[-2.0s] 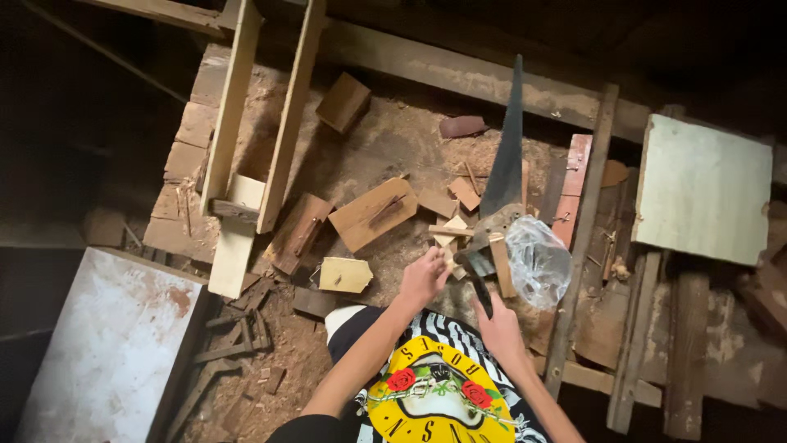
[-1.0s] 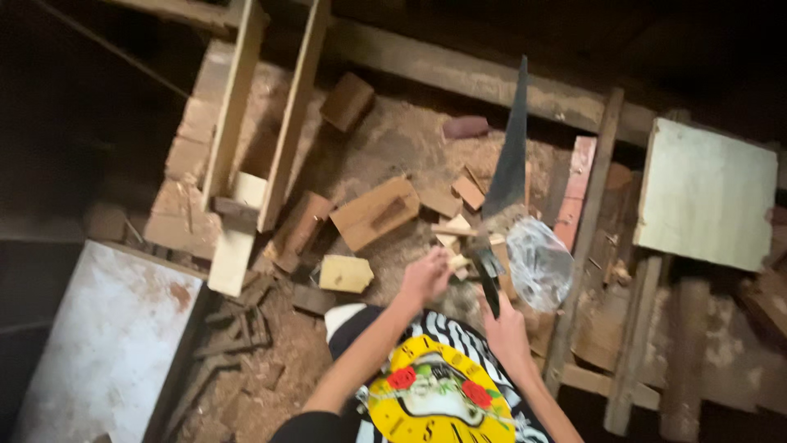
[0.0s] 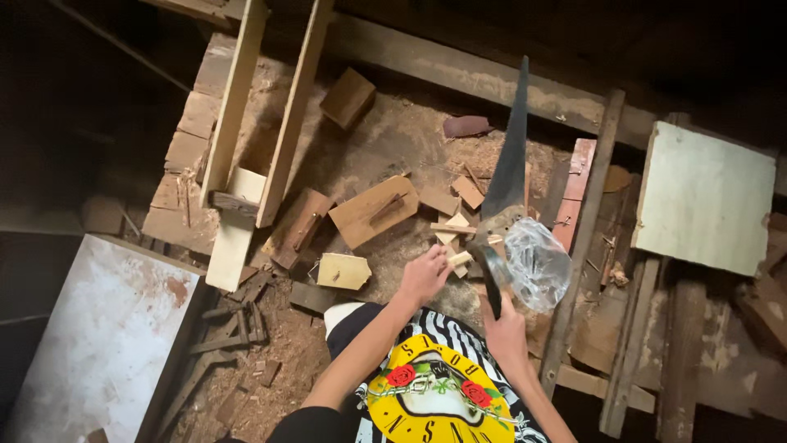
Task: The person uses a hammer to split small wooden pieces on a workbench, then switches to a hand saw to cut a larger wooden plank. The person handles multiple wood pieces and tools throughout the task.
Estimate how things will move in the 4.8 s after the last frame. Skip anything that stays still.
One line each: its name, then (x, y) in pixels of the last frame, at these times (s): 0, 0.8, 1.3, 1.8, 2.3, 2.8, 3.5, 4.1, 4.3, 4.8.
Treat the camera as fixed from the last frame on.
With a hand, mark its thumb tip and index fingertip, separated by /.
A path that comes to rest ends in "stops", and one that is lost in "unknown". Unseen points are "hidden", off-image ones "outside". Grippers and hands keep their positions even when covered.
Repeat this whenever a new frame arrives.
claw hammer with black handle: (491, 278) (480, 281) (480, 285) (484, 285) (485, 287) (477, 284) (477, 280) (501, 301) stops
small pale wooden cross: (459, 261) (456, 261) (455, 265) (457, 263) (456, 262) (452, 261) (452, 257) (460, 250) (459, 252) (438, 269)
left hand: (450, 269)/(443, 269) (449, 270)/(445, 263) (450, 270)/(445, 267) (450, 268)/(447, 264) (450, 269)/(448, 263) (451, 267)/(447, 265) (451, 267)/(445, 263) (447, 260)/(444, 249) (446, 259)/(443, 245) (428, 274)/(426, 263)
right hand: (482, 304)/(487, 304) (476, 304)/(486, 300) (477, 300)/(487, 304) (476, 307)/(486, 298) (479, 306)/(488, 305) (476, 303)/(487, 297) (476, 305)/(484, 298) (494, 317)/(499, 321) stops

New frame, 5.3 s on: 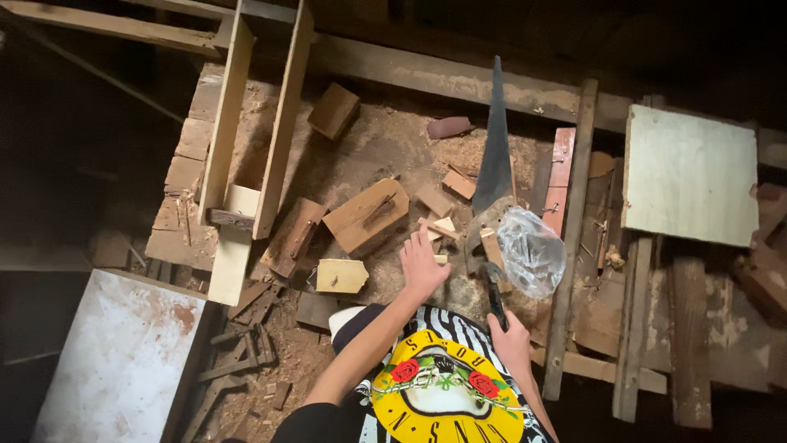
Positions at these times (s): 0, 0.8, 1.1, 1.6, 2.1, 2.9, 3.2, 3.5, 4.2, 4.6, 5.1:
claw hammer with black handle: (494, 295) (494, 304) (488, 301) (488, 305) (501, 304) (533, 248) (515, 191) (471, 168) (473, 161) (487, 164) (487, 164)
small pale wooden cross: (439, 260) (420, 257) (418, 265) stops
pale wood piece with brown crossbar: (440, 230) (440, 230) (440, 230) (440, 230) (440, 230) (440, 230) (440, 230) (440, 230) (440, 230) (440, 230) (465, 241)
pale house-shaped wooden piece: (341, 276) (341, 276) (341, 276) (347, 275) (337, 256) (350, 280) (348, 285) (344, 291) (345, 282) (339, 285) (339, 285)
left hand: (447, 266)/(422, 223) (423, 269)/(409, 259) (403, 273)/(398, 265) (367, 293)/(353, 257) (332, 258)/(333, 252) (339, 265)/(334, 264) (334, 275)/(330, 274) (326, 285)/(320, 280) (341, 277)/(344, 279) (411, 263)/(398, 269) (455, 271)/(446, 224)
right hand: (491, 314)/(497, 315) (490, 323)/(496, 322) (490, 321)/(493, 319) (489, 321)/(494, 322) (499, 320)/(501, 323) (529, 257)/(537, 250) (513, 198)/(521, 186) (467, 175)/(476, 168) (478, 168)/(475, 150) (446, 217)/(449, 220) (484, 269)/(491, 266)

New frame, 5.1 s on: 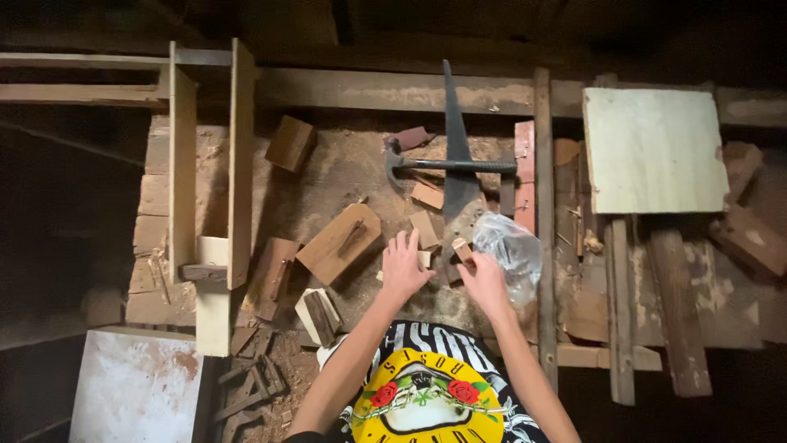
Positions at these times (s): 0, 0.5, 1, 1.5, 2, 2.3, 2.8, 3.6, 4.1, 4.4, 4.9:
hand saw: (460, 178) (460, 178) (460, 178) (461, 181) (467, 188) (484, 187) (560, 175) (510, 231) (467, 245) (467, 251) (470, 264)
pale wood piece with brown crossbar: (422, 258) (424, 262) (424, 262) (424, 266) (423, 267) (423, 267) (423, 268) (423, 268) (416, 274) (398, 282) (393, 281)
long narrow wooden stick: (465, 253) (463, 259) (447, 222) (453, 236) (442, 230) (448, 244) (448, 210) (463, 150) (454, 156) stops
small reddish wooden block: (428, 194) (428, 194) (428, 194) (428, 194) (428, 194) (428, 194) (428, 194) (428, 194) (428, 194) (428, 194) (437, 209)
left hand: (432, 275)/(415, 231) (434, 281)/(418, 237) (424, 276)/(418, 244) (427, 282)/(419, 245) (439, 266)/(454, 230) (443, 248)/(456, 234) (455, 225)/(451, 216) (452, 185)/(453, 168) (401, 294)/(412, 263) (391, 299)/(391, 272) (421, 217)/(428, 192)
right hand: (461, 267)/(468, 264) (460, 276)/(473, 260) (452, 233)/(460, 217) (465, 215)/(485, 203) (471, 213)/(485, 207) (489, 209)/(504, 204) (553, 218)/(571, 216) (516, 293)/(526, 284) (488, 299)/(501, 283) (487, 301)/(499, 286) (488, 323)/(502, 313)

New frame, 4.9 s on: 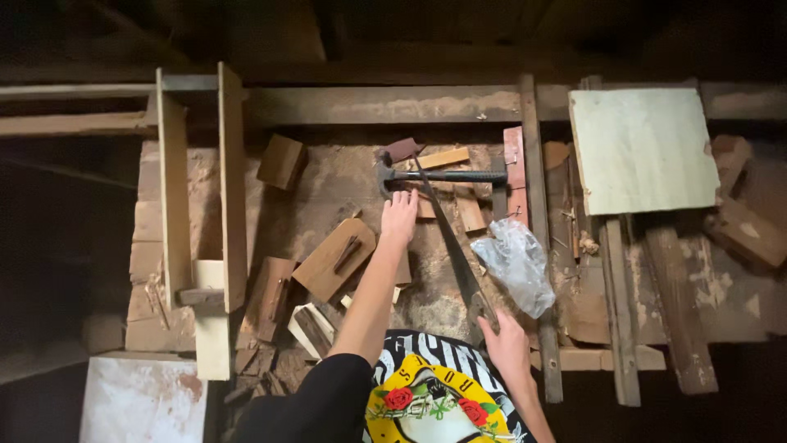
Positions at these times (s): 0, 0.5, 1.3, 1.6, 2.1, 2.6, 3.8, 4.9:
hand saw: (459, 262) (467, 244) (464, 256) (452, 263) (447, 263) (442, 260) (445, 277) (434, 270)
small reddish wooden block: (423, 208) (444, 285) (436, 290) (433, 288) (436, 289) (438, 288) (432, 276) (432, 282)
left hand: (408, 217)/(413, 191) (430, 297)/(431, 290) (426, 283)/(430, 282) (425, 297)/(422, 284) stops
right hand: (481, 319)/(494, 308) (497, 322)/(503, 304) (489, 331)/(500, 312) (478, 330)/(487, 309) (479, 329)/(488, 311) (469, 324)/(480, 302) (476, 341)/(487, 339) (463, 334)/(475, 326)

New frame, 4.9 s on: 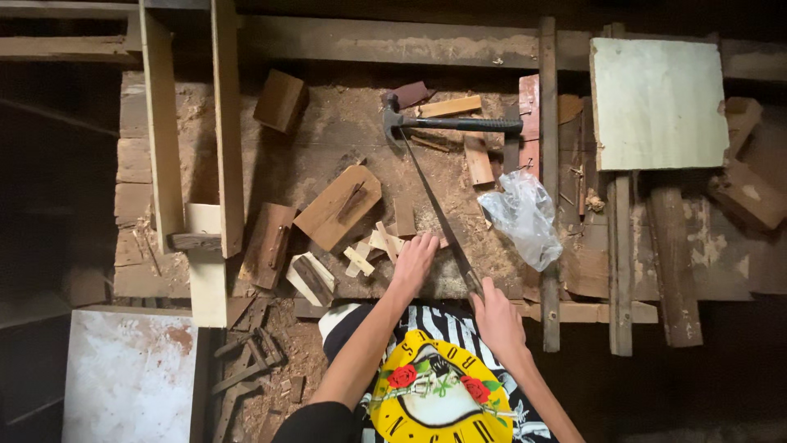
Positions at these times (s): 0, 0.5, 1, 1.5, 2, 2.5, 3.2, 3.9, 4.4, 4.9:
hand saw: (446, 228) (442, 220) (443, 231) (450, 246) (445, 236) (449, 245) (431, 227) (441, 234) (439, 237) (428, 219)
right hand: (473, 292)/(484, 285) (468, 289)/(479, 285) (470, 296)/(481, 287) (477, 307)/(487, 300) (472, 298)/(482, 295) (477, 306)/(488, 299) (463, 283)/(472, 276) (470, 294)/(480, 288) (472, 297)/(482, 291) (461, 281)/(470, 260)

